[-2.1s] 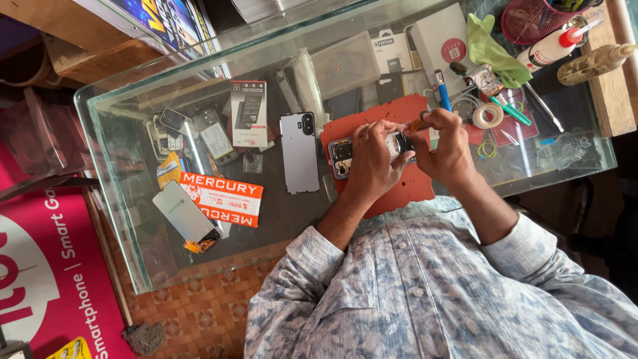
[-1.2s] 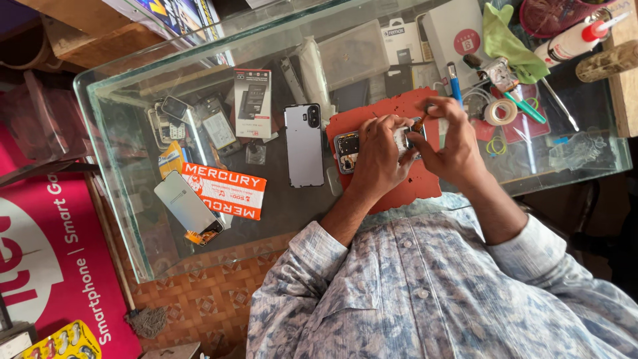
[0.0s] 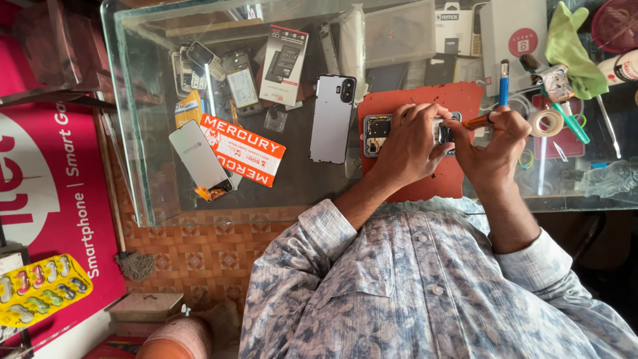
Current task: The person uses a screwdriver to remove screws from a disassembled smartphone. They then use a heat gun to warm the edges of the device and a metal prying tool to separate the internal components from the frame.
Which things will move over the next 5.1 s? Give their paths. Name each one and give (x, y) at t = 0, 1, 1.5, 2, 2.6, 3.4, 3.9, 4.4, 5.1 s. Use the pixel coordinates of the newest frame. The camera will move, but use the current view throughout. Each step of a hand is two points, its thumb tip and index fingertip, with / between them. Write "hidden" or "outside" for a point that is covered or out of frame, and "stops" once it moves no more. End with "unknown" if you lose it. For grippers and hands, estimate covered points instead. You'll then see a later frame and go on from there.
opened smartphone body: (412, 135) (419, 137) (427, 135) (421, 136) (419, 138) (415, 138) (415, 137) (414, 141) (418, 142)
orange precision screwdriver: (478, 121) (470, 122) (485, 125) (418, 155) (407, 160) (414, 142) (404, 141) (421, 121) (401, 137)
left hand: (451, 148)/(440, 113) (451, 150)/(444, 119) (381, 137)/(382, 120) (393, 162)/(380, 120) (394, 165)/(379, 119) (396, 170)/(370, 118) (396, 170)/(370, 118) (396, 171)/(373, 119) (398, 172)/(374, 120)
right hand: (450, 120)/(502, 111) (463, 131)/(488, 118) (468, 130)/(505, 119) (416, 161)/(435, 151) (401, 168)/(410, 156) (410, 148)/(425, 140) (404, 152)/(414, 143) (413, 128)/(436, 116) (401, 146)/(414, 130)

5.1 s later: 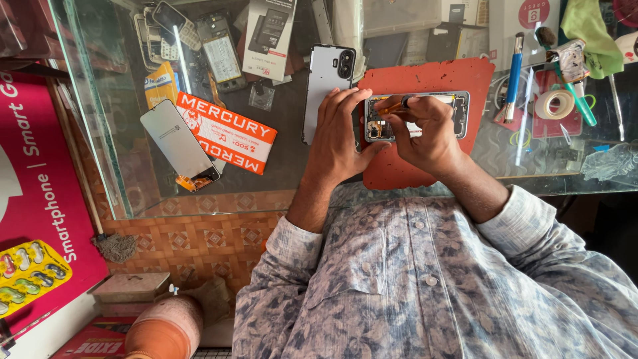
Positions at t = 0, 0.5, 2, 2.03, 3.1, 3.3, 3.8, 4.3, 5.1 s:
opened smartphone body: (416, 117) (417, 120) (439, 121) (440, 122) (433, 111) (433, 111) (433, 111) (433, 111) hidden
orange precision screwdriver: (394, 108) (393, 110) (499, 148) (500, 147) (476, 139) (513, 105) (538, 36) hidden hidden
lavender phone back cover: (327, 91) (327, 91) (327, 91) (327, 91) (315, 92) (293, 92) (293, 92) (293, 92) hidden
left hand: (393, 146)/(364, 92) (394, 151)/(367, 93) (396, 150)/(389, 116) (396, 150)/(389, 117) (388, 148)/(353, 83) (373, 128)/(333, 81) (384, 125)/(353, 98) (321, 206)/(310, 210) (55, 183)/(47, 183)
right hand: (394, 117)/(408, 100) (390, 121)/(408, 105) (488, 154)/(529, 157) (487, 153)/(527, 156) (463, 140)/(499, 139) (490, 116)/(529, 91) (528, 39)/(533, 38) (304, 156)/(293, 154) (188, 167)/(219, 172)

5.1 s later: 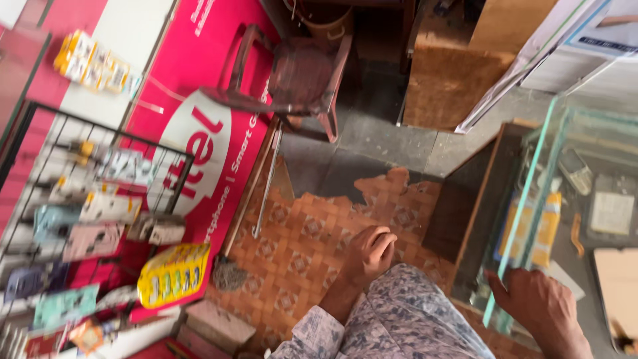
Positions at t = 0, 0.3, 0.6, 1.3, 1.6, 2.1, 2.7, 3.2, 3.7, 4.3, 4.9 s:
blue rotary tool with metal tip: hidden hidden hidden (374, 40) (364, 51) outside (432, 118) (456, 257) (445, 326) (486, 331) outside
left hand: (392, 239)/(391, 237) (364, 171)/(357, 173) (357, 86)/(352, 75) (371, 54)/(364, 39) (372, 57)/(367, 54) outside (423, 122)/(428, 127) (451, 208)/(441, 217) (479, 302)/(485, 306) (502, 297)/(501, 297) (567, 327)/(569, 323)
right hand: (489, 272)/(517, 290) (439, 232)/(454, 222) (402, 219)/(412, 202) (381, 125)/(387, 115) (364, 82)/(370, 74) (350, 74)/(351, 71) (435, 123)/(437, 115) (471, 255)/(471, 245) (441, 316)/(443, 299) (465, 322)/(492, 319) outside/(578, 350)

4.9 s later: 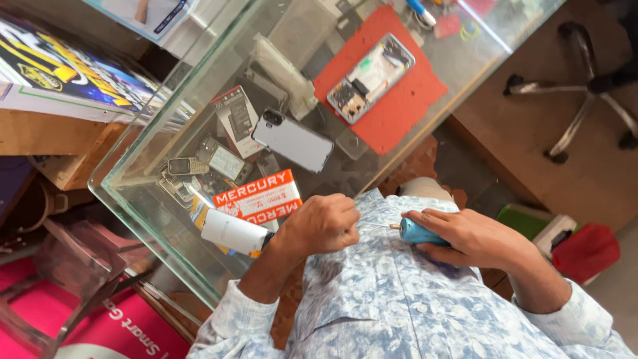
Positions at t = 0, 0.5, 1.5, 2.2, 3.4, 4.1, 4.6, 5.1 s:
opened smartphone body: (371, 79) (371, 79) (413, 125) (424, 127) stops
blue rotary tool with metal tip: (421, 231) (483, 152) (486, 74) (477, 74) stops
left hand: (352, 225)/(341, 224) (412, 180)/(405, 186) (439, 84)/(427, 57) (436, 79)/(428, 54) (439, 82)/(430, 57) stops
right hand: (425, 253)/(402, 212) (505, 170)/(462, 141) (489, 91)/(481, 53) (481, 91)/(476, 51) stops

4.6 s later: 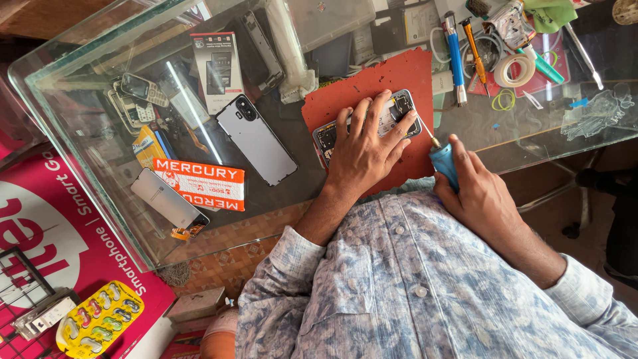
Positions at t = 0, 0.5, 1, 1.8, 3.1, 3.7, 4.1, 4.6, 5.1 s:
blue rotary tool with metal tip: (445, 163) (443, 161) (443, 161) (443, 162) (443, 157) (443, 154) (447, 147) (420, 134) (434, 144)
right hand: (438, 181)/(456, 134) (436, 178)/(454, 132) (435, 179)/(454, 133) (436, 178)/(455, 132) (436, 174)/(453, 127) (435, 170)/(452, 122) (441, 162)/(448, 119) (416, 149)/(419, 112) (425, 155)/(435, 122)

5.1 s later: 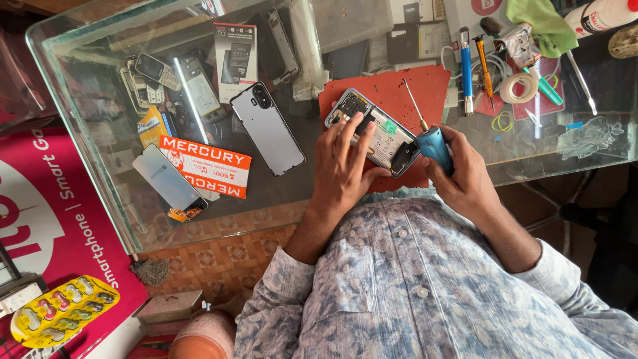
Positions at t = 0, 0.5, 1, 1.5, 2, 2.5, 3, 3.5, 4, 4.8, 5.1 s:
opened smartphone body: (373, 132) (376, 122) (377, 111) stops
blue rotary tool with metal tip: (435, 149) (456, 170) (456, 178) stops
left hand: (393, 173)/(370, 124) (413, 182)/(416, 135) (411, 167)/(407, 130) (410, 163)/(409, 127) (410, 161)/(410, 129) unknown
right hand: (424, 158)/(438, 127) (448, 185)/(459, 144) (447, 196)/(457, 148) stops

